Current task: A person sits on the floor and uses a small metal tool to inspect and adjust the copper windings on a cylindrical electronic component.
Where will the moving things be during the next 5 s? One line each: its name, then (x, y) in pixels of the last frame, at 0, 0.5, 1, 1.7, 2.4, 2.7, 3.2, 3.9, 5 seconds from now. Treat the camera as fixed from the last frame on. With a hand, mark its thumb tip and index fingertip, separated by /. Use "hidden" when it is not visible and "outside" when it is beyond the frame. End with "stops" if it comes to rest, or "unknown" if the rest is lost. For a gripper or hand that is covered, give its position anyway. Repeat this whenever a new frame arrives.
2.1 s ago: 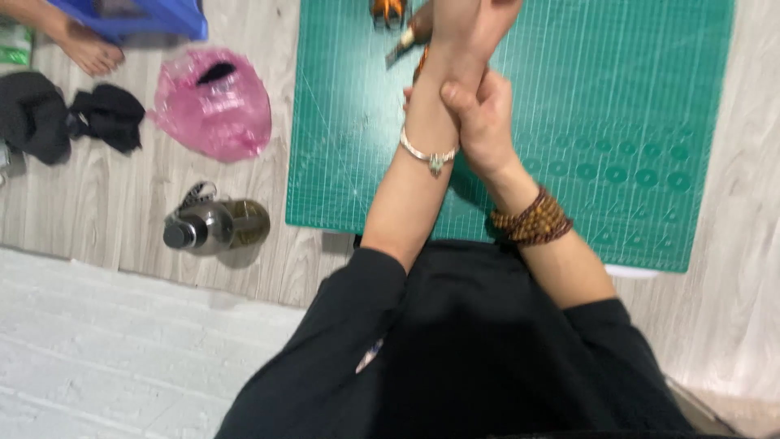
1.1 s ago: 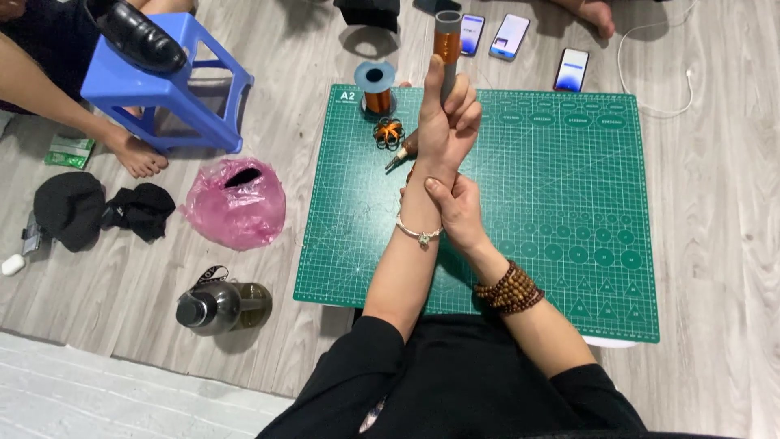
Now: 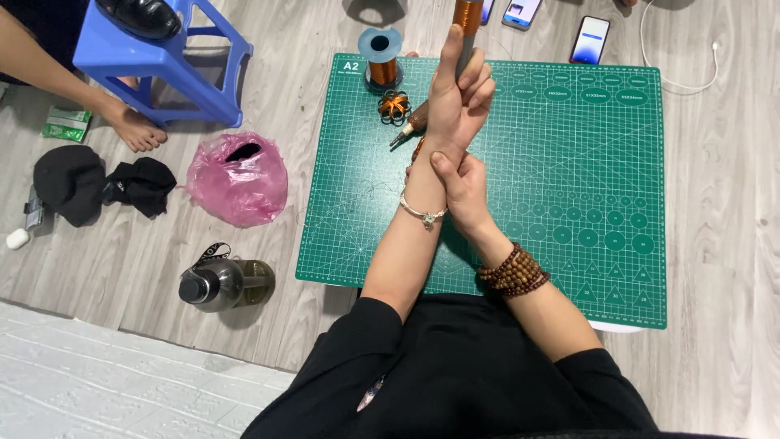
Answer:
gray tube with copper winding: (463, 34) (462, 51) (464, 119) (480, 139) (480, 154) (478, 156) (483, 162) (487, 172) (493, 166)
left hand: (451, 40)/(477, 24) (450, 43)/(468, 48) (478, 123)/(469, 106) (491, 155)/(491, 125) (489, 174)/(493, 142) (486, 173)/(489, 145) (488, 178)/(491, 151) (494, 190)/(498, 160) (501, 185)/(506, 152)
right hand: (434, 159)/(426, 159) (431, 164)/(420, 159) (536, 128)/(534, 117) (495, 147)/(486, 146) (493, 158)/(495, 143) (490, 160)/(490, 148) (510, 155)/(501, 152) (489, 159)/(493, 153) (492, 146)/(493, 145)

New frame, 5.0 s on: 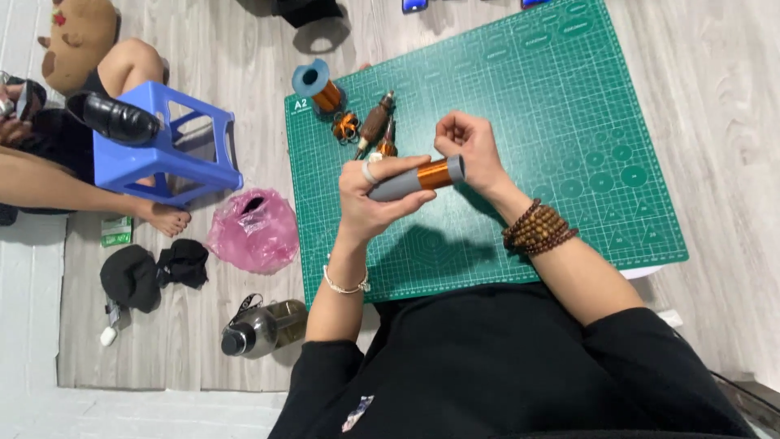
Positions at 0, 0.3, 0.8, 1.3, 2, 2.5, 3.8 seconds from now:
gray tube with copper winding: (417, 179) (410, 179) (399, 201) (356, 236) (282, 219) (191, 242) (25, 279)
copper-wound motor armature: (388, 145) (388, 145) (388, 145) (392, 167) (410, 168) (420, 158) (408, 153)
left hand: (432, 195)/(425, 162) (423, 190)/(416, 160) (414, 217)/(404, 184) (377, 256)/(358, 212) (299, 240)/(264, 199) (206, 273)/(170, 221) (44, 305)/outside
right hand: (437, 143)/(436, 143) (441, 143)/(438, 142) (445, 148)/(443, 147) (434, 158)/(434, 159) (437, 153)/(436, 156) (447, 149)/(444, 152) (444, 152)/(440, 152)

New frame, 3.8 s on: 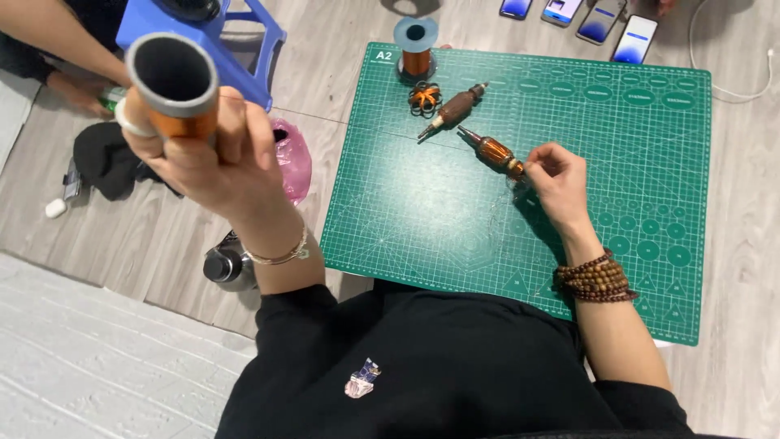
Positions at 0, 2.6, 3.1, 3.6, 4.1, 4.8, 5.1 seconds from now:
gray tube with copper winding: (180, 104) (491, 186) (483, 182) (489, 188) (483, 180) (482, 186) (473, 183)
copper-wound motor armature: (494, 152) (507, 163) stops
left hand: (178, 141)/(151, 91) (493, 198)/(498, 177) (489, 194)/(492, 169) (495, 204)/(500, 176) (485, 195)/(494, 171) (486, 202)/(492, 178) (482, 197)/(486, 179)
right hand: (529, 165)/(527, 163) outside (527, 123)/(499, 105) (496, 189)/(494, 181) (503, 176)/(499, 184) (543, 133)/(598, 63) (483, 182)/(467, 153)

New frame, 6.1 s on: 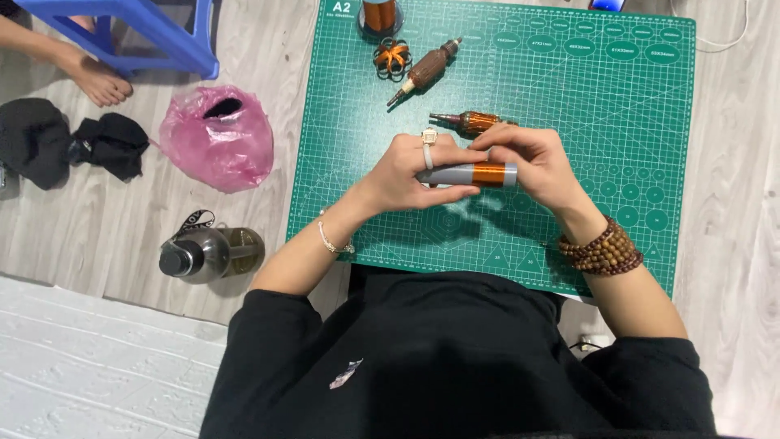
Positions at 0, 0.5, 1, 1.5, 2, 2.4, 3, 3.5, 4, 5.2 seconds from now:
gray tube with copper winding: (468, 176) (471, 175) (463, 150) (472, 154) (458, 145) (448, 123) (465, 156) (456, 165) (469, 204) (470, 150)
left hand: (475, 189)/(483, 158) (475, 190)/(482, 163) (469, 166)/(469, 135) (469, 168)/(477, 135) (465, 165)/(467, 134) (451, 131)/(454, 113) (471, 177)/(476, 147) (454, 180)/(458, 159) (467, 227)/(475, 196) (467, 163)/(481, 126)
right hand: (490, 153)/(477, 150) (476, 174)/(474, 171) (507, 139)/(501, 106) (480, 164)/(476, 133) (528, 130)/(480, 116) (462, 162)/(457, 156) (492, 159)/(494, 156) (505, 159)/(508, 158) (502, 137)/(503, 136) (476, 159)/(487, 112)

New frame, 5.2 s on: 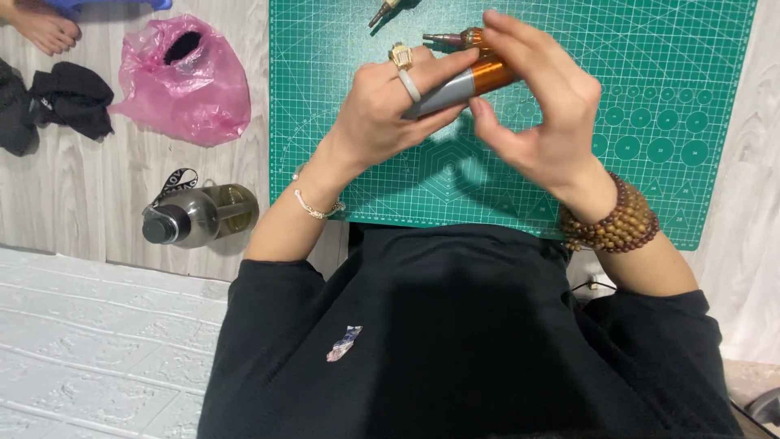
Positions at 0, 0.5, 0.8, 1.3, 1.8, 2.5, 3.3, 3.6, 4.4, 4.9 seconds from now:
gray tube with copper winding: (463, 85) (464, 92) (461, 86) (466, 98) (443, 57) (452, 64) (474, 138) (470, 132) (462, 69) (472, 109)
left hand: (460, 102)/(476, 53) (462, 104)/(477, 59) (460, 108)/(468, 60) (470, 115)/(477, 72) (454, 81)/(454, 37) (457, 90)/(453, 44) (477, 166)/(494, 106) (476, 156)/(480, 117) (461, 95)/(465, 46) (466, 127)/(481, 96)
right hand: (470, 97)/(483, 30) (477, 99)/(478, 46) (472, 99)/(471, 49) (480, 93)/(481, 32) (494, 80)/(474, 74) (467, 112)/(462, 108) (494, 69)/(484, 70) (478, 92)/(472, 91) (492, 84)/(490, 89) (511, 73)/(497, 73)

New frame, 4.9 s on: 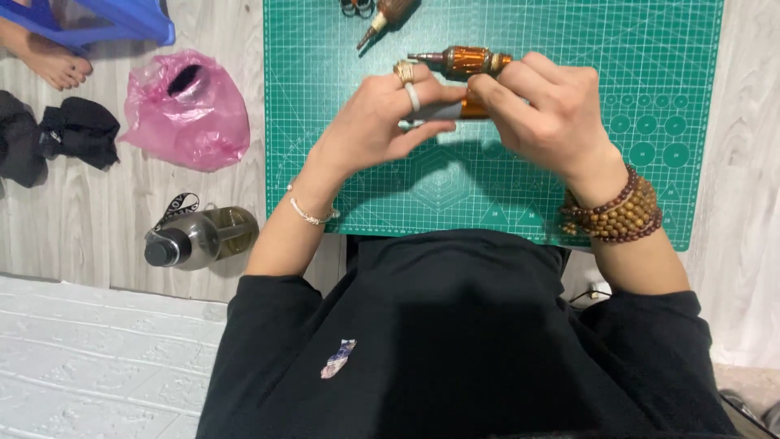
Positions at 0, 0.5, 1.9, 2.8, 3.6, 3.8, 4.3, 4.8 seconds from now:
gray tube with copper winding: (453, 110) (462, 136) (441, 83) (433, 86) (420, 40) (427, 57) (438, 95) (450, 111)
left hand: (450, 127)/(460, 97) (460, 160)/(470, 107) (440, 103)/(437, 60) (445, 103)/(442, 62) (424, 46)/(427, 31) (425, 68)/(432, 44) (439, 109)/(443, 82) (445, 128)/(454, 101)
right hand: (487, 77)/(473, 76) (479, 99)/(476, 99) (455, 101)/(454, 47) (508, 37)/(449, 37) (437, 93)/(429, 86) (444, 88)/(442, 80) (459, 81)/(457, 75) (468, 83)/(466, 81)

